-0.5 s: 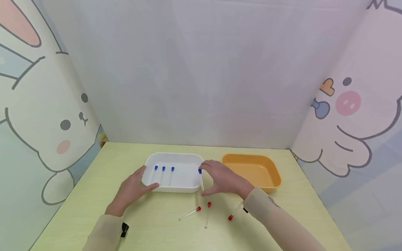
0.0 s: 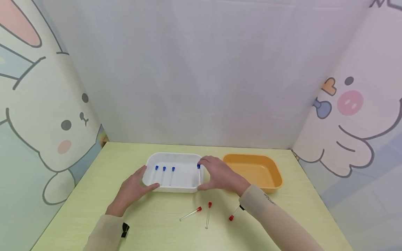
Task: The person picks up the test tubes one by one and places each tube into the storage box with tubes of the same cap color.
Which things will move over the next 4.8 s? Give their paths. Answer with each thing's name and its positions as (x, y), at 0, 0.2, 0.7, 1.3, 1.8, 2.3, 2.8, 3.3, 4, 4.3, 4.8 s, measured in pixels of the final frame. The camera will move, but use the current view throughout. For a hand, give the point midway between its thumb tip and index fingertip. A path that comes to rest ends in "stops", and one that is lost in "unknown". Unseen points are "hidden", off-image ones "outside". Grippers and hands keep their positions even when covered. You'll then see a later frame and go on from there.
blue-capped test tube: (200, 175) (198, 174) (191, 170) (184, 170) (183, 173) (181, 175) stops
right hand: (197, 178) (196, 176) (189, 173) (181, 173) (179, 176) (178, 179) stops

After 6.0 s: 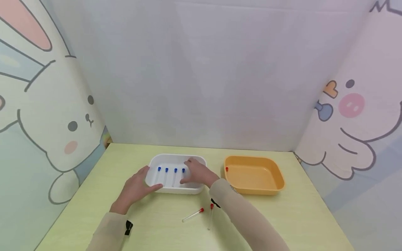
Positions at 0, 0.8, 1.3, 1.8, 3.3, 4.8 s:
left hand: (153, 178) (159, 174) (169, 174) (182, 178) (197, 212) (191, 218)
right hand: (181, 175) (196, 169) (219, 165) (240, 166) (273, 168) (279, 172)

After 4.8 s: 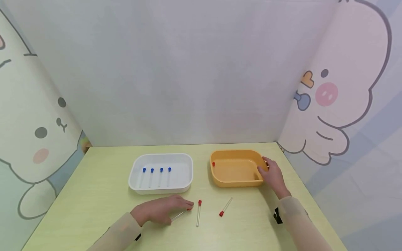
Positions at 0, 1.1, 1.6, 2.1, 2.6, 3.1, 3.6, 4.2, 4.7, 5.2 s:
red-capped test tube: (181, 214) (182, 215) (183, 217) (189, 217) (197, 209) (208, 189) (218, 174) (224, 164) (225, 161) (226, 165)
left hand: (179, 218) (179, 222) (182, 224) (189, 224) (198, 216) (211, 194) (220, 177) (226, 167) (227, 165) (228, 169)

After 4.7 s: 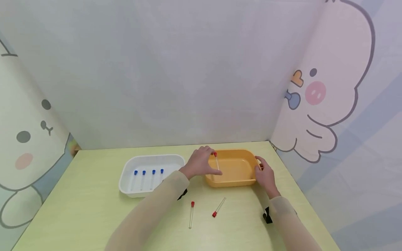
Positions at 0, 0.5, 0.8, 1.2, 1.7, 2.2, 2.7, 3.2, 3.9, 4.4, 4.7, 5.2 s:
red-capped test tube: (217, 162) (218, 165) (218, 167) (217, 168) (217, 170) stops
left hand: (219, 165) (221, 169) (220, 172) (220, 173) (219, 176) (219, 176) (219, 177) (219, 177) (223, 167) (220, 163) (215, 164) (208, 171)

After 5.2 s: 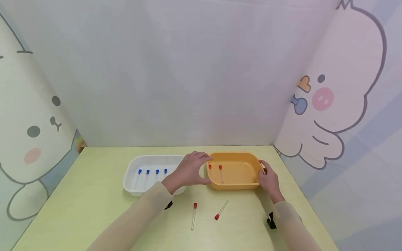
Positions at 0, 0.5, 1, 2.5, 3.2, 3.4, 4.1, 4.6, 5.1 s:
red-capped test tube: (194, 216) (194, 216) (194, 216) (194, 217) (196, 219) (197, 216) (207, 202) (214, 187) (219, 176)
left hand: (212, 173) (204, 185) (202, 199) (196, 222) (199, 223) (200, 220) (211, 204) (218, 189) (223, 177)

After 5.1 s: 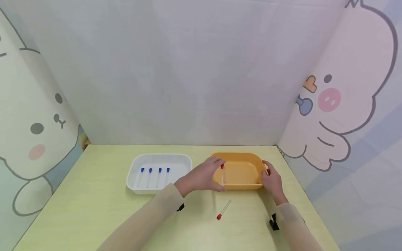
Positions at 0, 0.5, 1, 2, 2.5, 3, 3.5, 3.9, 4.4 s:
red-capped test tube: (222, 176) (229, 170) (232, 170) (233, 170) (234, 172) (235, 173) (234, 174) (234, 173) hidden
left hand: (227, 178) (232, 172) (236, 172) stops

